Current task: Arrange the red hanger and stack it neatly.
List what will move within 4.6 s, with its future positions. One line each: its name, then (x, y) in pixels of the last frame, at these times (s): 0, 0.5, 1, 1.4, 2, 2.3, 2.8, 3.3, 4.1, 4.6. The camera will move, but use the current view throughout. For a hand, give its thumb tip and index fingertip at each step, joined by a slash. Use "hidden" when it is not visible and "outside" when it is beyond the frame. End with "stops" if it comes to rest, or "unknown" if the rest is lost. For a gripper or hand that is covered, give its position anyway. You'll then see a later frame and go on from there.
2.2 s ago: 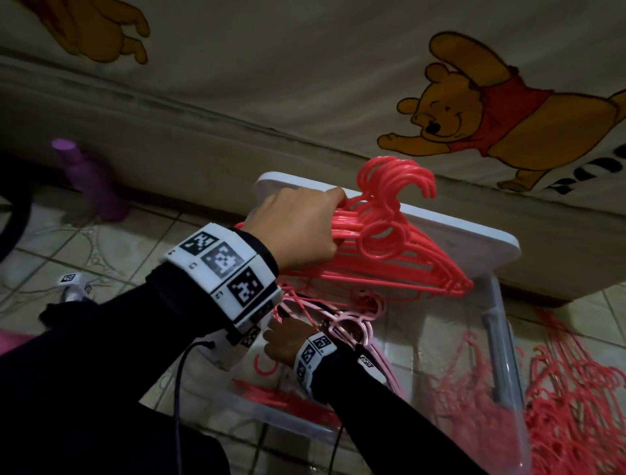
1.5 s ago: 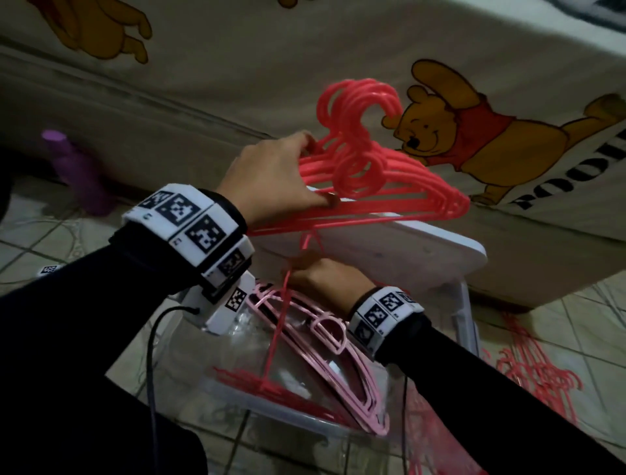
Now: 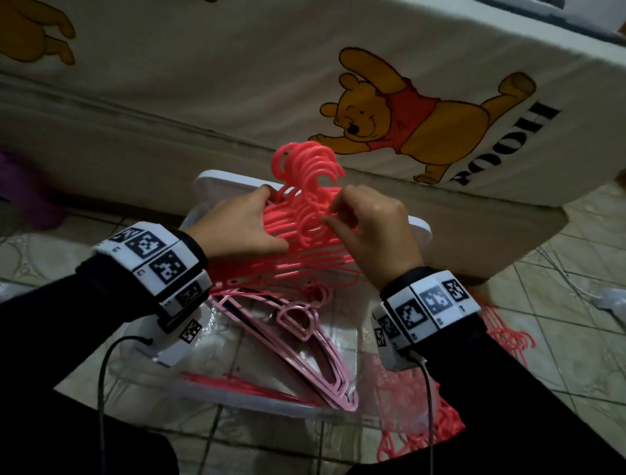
stack of red hangers: (305, 223) (316, 235) (299, 230) (300, 214) (310, 228) (306, 222) (308, 199) (295, 185) (294, 195) (299, 191)
red plastic hanger: hidden hidden hidden hidden (234, 384) (241, 363) (293, 322) (304, 275) (329, 232) (333, 229)
left hand: (297, 248)/(284, 208) (294, 244)/(295, 211) (256, 226)/(258, 211) (254, 206)/(260, 195) (262, 220)/(274, 202) (261, 214)/(273, 195) (259, 206)/(276, 169) (257, 193)/(260, 158) (294, 216)/(262, 174) (308, 205)/(267, 173)
right hand: (324, 218)/(336, 214) (340, 237)/(338, 191) (327, 237)/(325, 209) (290, 330)/(290, 328) (254, 375)/(247, 365) (259, 360)/(238, 344) (305, 305)/(285, 289) (325, 284)/(315, 255) (322, 228)/(323, 230) (321, 196)/(324, 201)

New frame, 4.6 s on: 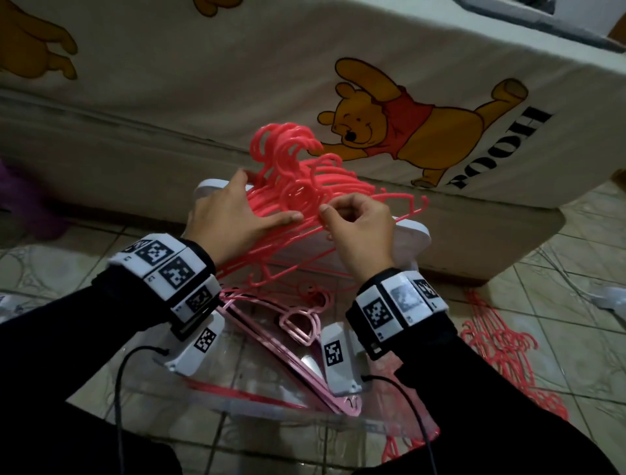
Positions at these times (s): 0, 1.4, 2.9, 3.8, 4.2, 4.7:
stack of red hangers: (298, 199) (308, 203) (306, 203) (301, 207) (309, 225) (310, 227)
red plastic hanger: hidden (247, 399) (266, 369) (293, 297) (337, 253) (333, 244)
left hand: (307, 212)/(267, 181) (269, 218)/(277, 174) (265, 219)/(271, 176) (264, 219)/(270, 177) (296, 247)/(287, 197) (316, 252)/(291, 200)
right hand: (320, 203)/(323, 208) (267, 391)/(258, 389) (277, 364)/(268, 346) (291, 294)/(285, 284) (352, 233)/(347, 227) (351, 223)/(345, 219)

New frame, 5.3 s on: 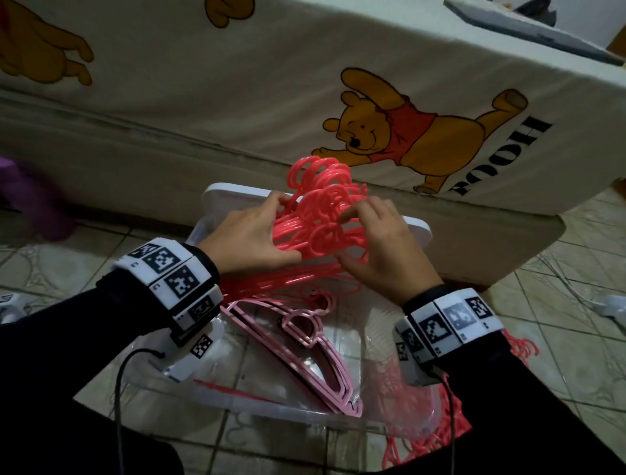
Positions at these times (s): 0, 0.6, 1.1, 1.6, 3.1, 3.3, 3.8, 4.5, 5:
stack of red hangers: (321, 235) (323, 243) (325, 251) (323, 255) (319, 255) (317, 254) (290, 259) (307, 239) (307, 240)
left hand: (309, 255)/(299, 205) (309, 265)/(303, 217) (312, 272)/(310, 227) (311, 280)/(306, 230) (285, 264)/(289, 233) (279, 253)/(286, 238) (250, 257)/(250, 249) (265, 235)/(269, 218) (262, 237)/(269, 218)
right hand: (337, 250)/(341, 224) (338, 260)/(352, 194) (338, 268)/(337, 213) (352, 252)/(339, 224) (343, 241)/(345, 230) (339, 248)/(337, 235) (322, 290)/(329, 239) (286, 385)/(270, 376) (274, 403)/(277, 397)

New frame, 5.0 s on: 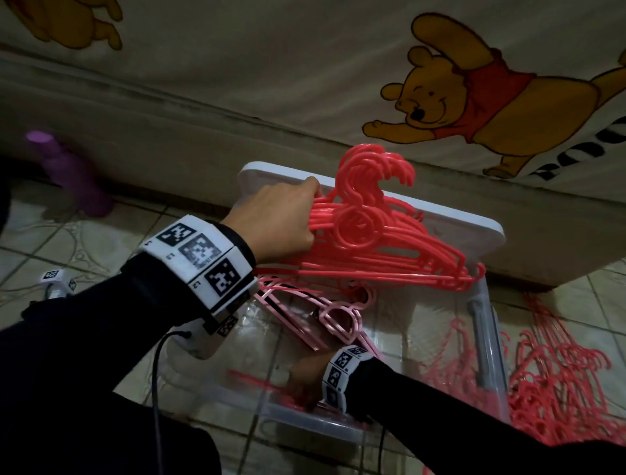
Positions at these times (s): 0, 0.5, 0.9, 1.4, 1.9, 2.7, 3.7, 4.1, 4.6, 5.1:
stack of red hangers: (359, 233) (360, 237) (368, 259) (362, 261) (348, 262) (356, 290) (352, 296) (346, 297) (344, 307) (331, 321)
red plastic hanger: (289, 395) (320, 373) (443, 329) (431, 328) (427, 330) hidden hidden hidden hidden hidden
left hand: (307, 227)/(315, 205) (318, 241)/(313, 208) (334, 263)/(328, 237) (329, 276)/(326, 238) (338, 296)/(313, 238) (333, 318)/(326, 260) (334, 323)/(330, 277) (324, 323)/(322, 270) (323, 311)/(311, 290) (308, 319)/(301, 303)
right hand: (310, 400)/(313, 394) (337, 336)/(325, 322) (421, 277)/(411, 264) (405, 276)/(397, 264) (405, 275)/(399, 261) (377, 323)/(394, 222) (366, 311)/(373, 270) (372, 303)/(382, 263) (368, 336)/(369, 279) (355, 344)/(355, 317)

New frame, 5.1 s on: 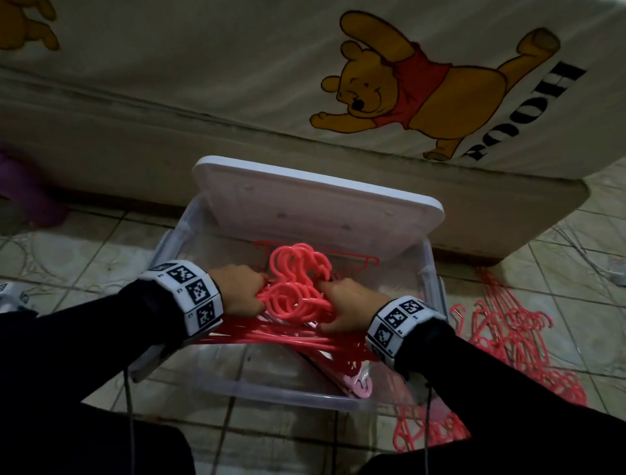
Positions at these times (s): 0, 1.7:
stack of red hangers: (293, 304) (280, 357)
left hand: (270, 304)/(264, 290) (238, 357)/(246, 343)
right hand: (317, 323)/(316, 298) (315, 384)/(300, 357)

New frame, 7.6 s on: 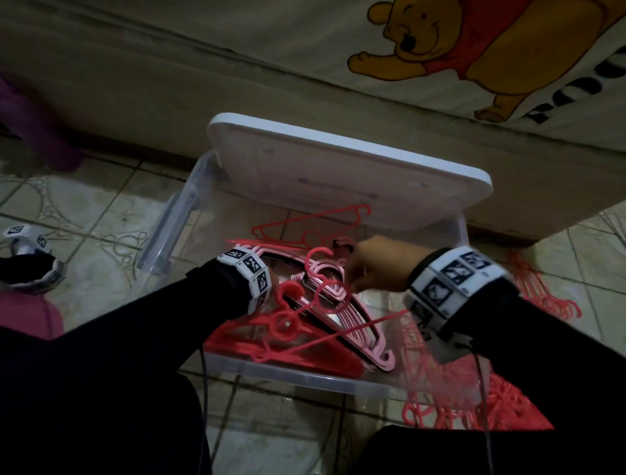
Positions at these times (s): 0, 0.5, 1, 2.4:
red plastic hanger: (311, 227) (311, 227) (311, 227) (296, 216)
left hand: (257, 305)/(257, 301) (252, 303)/(257, 308) (267, 273)/(260, 266) (272, 168)/(282, 167)
right hand: (350, 288)/(345, 284) (327, 319)/(317, 314) (333, 261)/(334, 256) (402, 225)/(391, 219)

